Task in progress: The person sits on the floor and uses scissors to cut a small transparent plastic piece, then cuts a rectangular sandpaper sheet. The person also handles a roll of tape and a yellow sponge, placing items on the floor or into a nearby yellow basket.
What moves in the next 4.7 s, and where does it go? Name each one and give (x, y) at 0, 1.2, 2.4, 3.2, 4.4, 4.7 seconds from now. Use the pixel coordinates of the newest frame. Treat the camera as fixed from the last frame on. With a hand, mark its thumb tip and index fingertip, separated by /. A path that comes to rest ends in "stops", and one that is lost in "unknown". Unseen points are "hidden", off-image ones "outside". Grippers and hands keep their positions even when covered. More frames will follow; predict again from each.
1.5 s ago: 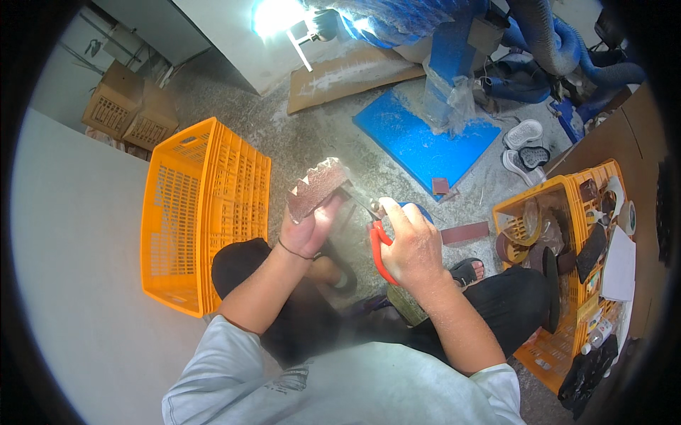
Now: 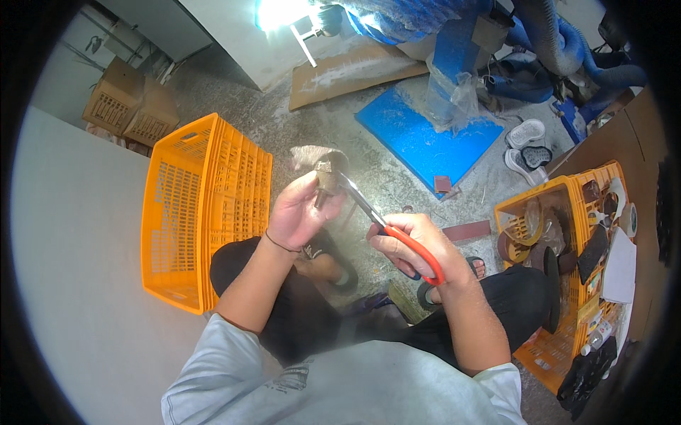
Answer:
scissors with red and blue handles: (385, 228) (410, 250) (369, 233) (381, 243) (377, 234) (374, 229)
small sanding drum wrapped in sandpaper: (328, 173) (319, 196) (323, 193) (320, 194) (316, 190) (329, 196)
left hand: (307, 170)/(334, 164) (316, 175)/(328, 179) (303, 164)/(333, 179) (330, 179)/(322, 190) (291, 148)/(321, 183) (305, 154)/(328, 194)
right hand: (373, 242)/(373, 244) (425, 220)/(395, 232) (362, 241)/(373, 223) (371, 242)/(367, 254) (361, 251)/(379, 218) (362, 248)/(375, 215)

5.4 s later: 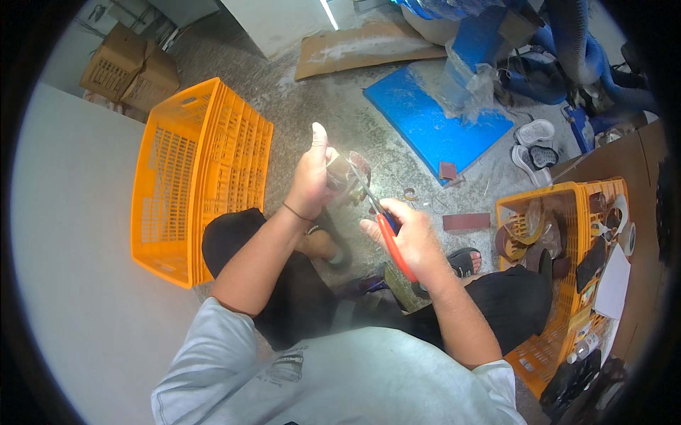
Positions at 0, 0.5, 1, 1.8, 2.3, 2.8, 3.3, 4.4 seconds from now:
scissors with red and blue handles: (380, 215) (375, 214) (377, 215) (382, 210) (376, 220) (384, 228) (434, 246) (395, 235)
small sanding drum wrapped in sandpaper: (339, 172) (332, 172) (336, 167) (333, 169) (331, 180) (336, 179) (312, 169) (367, 129)
left hand: (309, 123)/(337, 168) (291, 131)/(329, 170) (307, 123)/(327, 166) (304, 123)/(338, 155) (321, 133)/(330, 173) (324, 131)/(339, 164) (307, 126)/(323, 158) (374, 141)/(369, 104)
right hand: (364, 228)/(377, 217) (366, 224)/(380, 207) (362, 215)/(375, 214) (363, 230)/(387, 187) (368, 230)/(379, 206) (381, 226)/(366, 234) (455, 253)/(414, 262) (381, 157)/(368, 159)

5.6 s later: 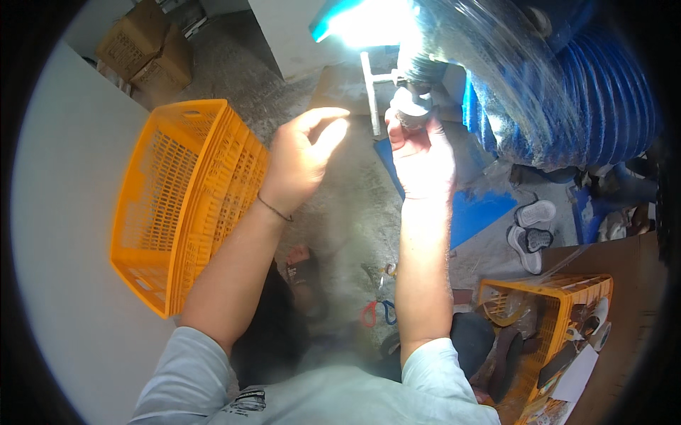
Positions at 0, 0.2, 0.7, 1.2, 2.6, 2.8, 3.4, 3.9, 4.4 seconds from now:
small sanding drum wrapped in sandpaper: (412, 106) (402, 106) (387, 103) (393, 104) (382, 102) (384, 99) stops
T-handle metal chuck key: (371, 85) (371, 85) (359, 70) (361, 73) hidden hidden (370, 73) (383, 77) (372, 75)
left hand: (340, 129)/(345, 116) (350, 104)/(350, 70) (353, 77)/(351, 69) (337, 74)/(356, 100) (339, 80)/(340, 83) (354, 68)/(351, 89) (343, 59)/(358, 71) (365, 73)/(359, 71) (352, 78)/(354, 69)
right hand: (432, 112)/(410, 96) (426, 113)/(406, 95) (419, 108)/(403, 91) (424, 108)/(404, 90) (418, 105)/(401, 93) (419, 106)/(405, 90) (421, 104)/(406, 91) (417, 97)/(393, 86) (420, 101)/(398, 95)

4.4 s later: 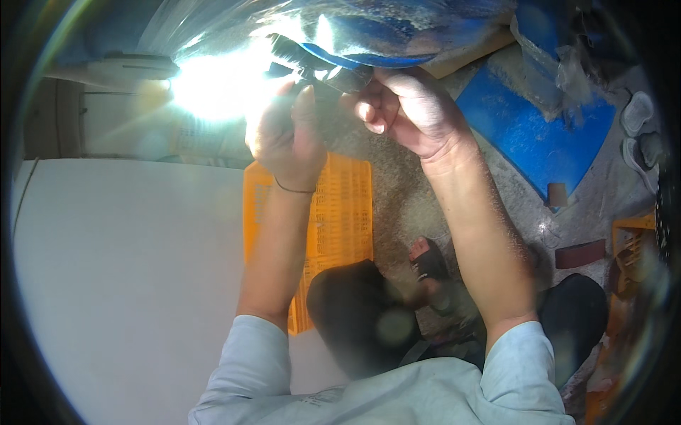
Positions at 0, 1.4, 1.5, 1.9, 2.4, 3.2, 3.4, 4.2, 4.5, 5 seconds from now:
T-handle metal chuck key: (295, 80) (436, 174) (485, 183) (549, 175) stops
long maroon sandpaper strip: (580, 255) (580, 255) (580, 255) (580, 255) (580, 255) (582, 259) (580, 258) (564, 236) (502, 278) (343, 282)
small worn sandpaper piece: hidden hidden hidden (536, 257) (536, 257) (536, 257) (536, 257) (504, 204) (505, 245) (326, 269)
left hand: (301, 87)/(293, 81) (432, 155)/(434, 164) (482, 177)/(481, 183) (543, 176)/(542, 174) (485, 245)/(484, 246) (507, 252)/(504, 250) (525, 263)/(523, 253) (495, 219)/(501, 204) (508, 259)/(510, 241) (344, 269)/(348, 250)
right hand: (374, 58)/(351, 69) (457, 130)/(451, 132) (497, 175)/(503, 190) (537, 262)/(541, 265) (527, 266)/(539, 266) (572, 262)/(575, 267) (576, 265)/(578, 267) (567, 251)/(558, 242) (526, 249)/(527, 237) (590, 246)/(594, 242)

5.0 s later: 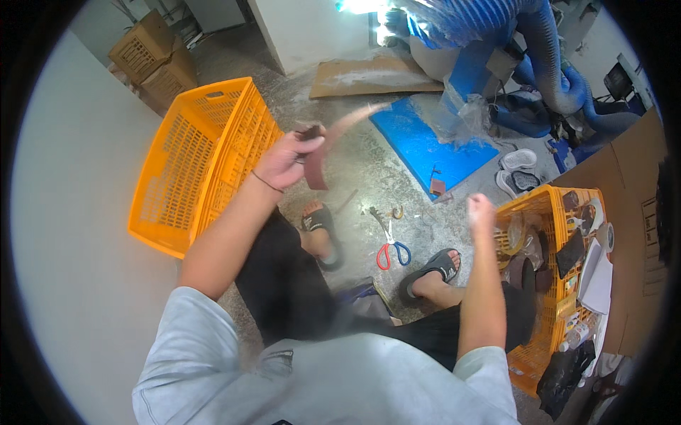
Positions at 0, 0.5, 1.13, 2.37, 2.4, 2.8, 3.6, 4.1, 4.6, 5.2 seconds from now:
long maroon sandpaper strip: (325, 141) (360, 148) (352, 157) (344, 175) stops
small worn sandpaper piece: (309, 134) (364, 139) (356, 174) (354, 189) stops
left hand: (318, 140)/(323, 130) (366, 142)/(370, 136) (352, 179)/(348, 172) (351, 178)/(354, 170) (351, 177)/(354, 170) (352, 174)/(355, 164) (351, 172)/(361, 172) (351, 170)/(361, 170) (351, 171)/(361, 170) (349, 178)/(354, 166)
right hand: (468, 200)/(471, 200) (382, 150)/(372, 145) (363, 176)/(365, 174) (355, 178)/(366, 171) (355, 178)/(366, 171) (362, 171)/(372, 166) stops

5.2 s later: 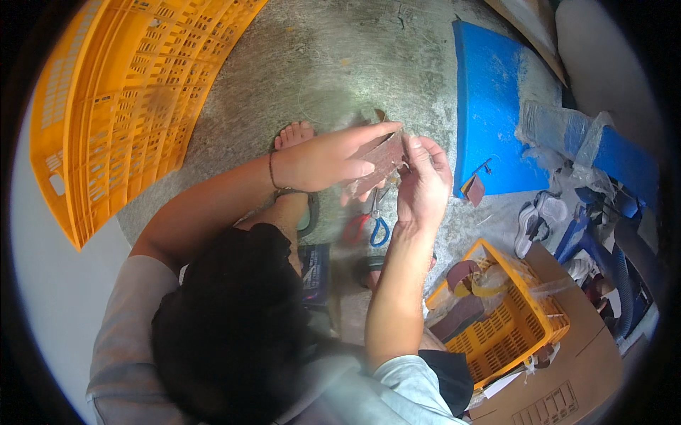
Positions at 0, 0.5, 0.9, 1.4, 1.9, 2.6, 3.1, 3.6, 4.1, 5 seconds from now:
long maroon sandpaper strip: (379, 157) (382, 151) (414, 139) (406, 150) (399, 155) (417, 155) (419, 155) (399, 122) (403, 145) (371, 156)
small worn sandpaper piece: (379, 165) (383, 163) (389, 159) (384, 167) (384, 169) (382, 170) (385, 170) (375, 131) (376, 159) (355, 163)
left hand: (379, 170)/(398, 126) (376, 179)/(388, 121) (365, 175)/(386, 151) (364, 181)/(381, 165) (363, 180)/(379, 173) (359, 182)/(371, 175) (364, 181)/(376, 168) (372, 134)/(380, 122) (370, 163)/(380, 147) (345, 165)/(359, 153)
right hand: (413, 141)/(420, 136) (401, 154)/(412, 134) (391, 150)/(417, 143) (386, 160)/(413, 169) (392, 156)/(411, 147) (398, 162)/(415, 151) (400, 163)/(415, 153) (385, 202)/(396, 208) (364, 221)/(378, 225) (362, 223)/(372, 200)

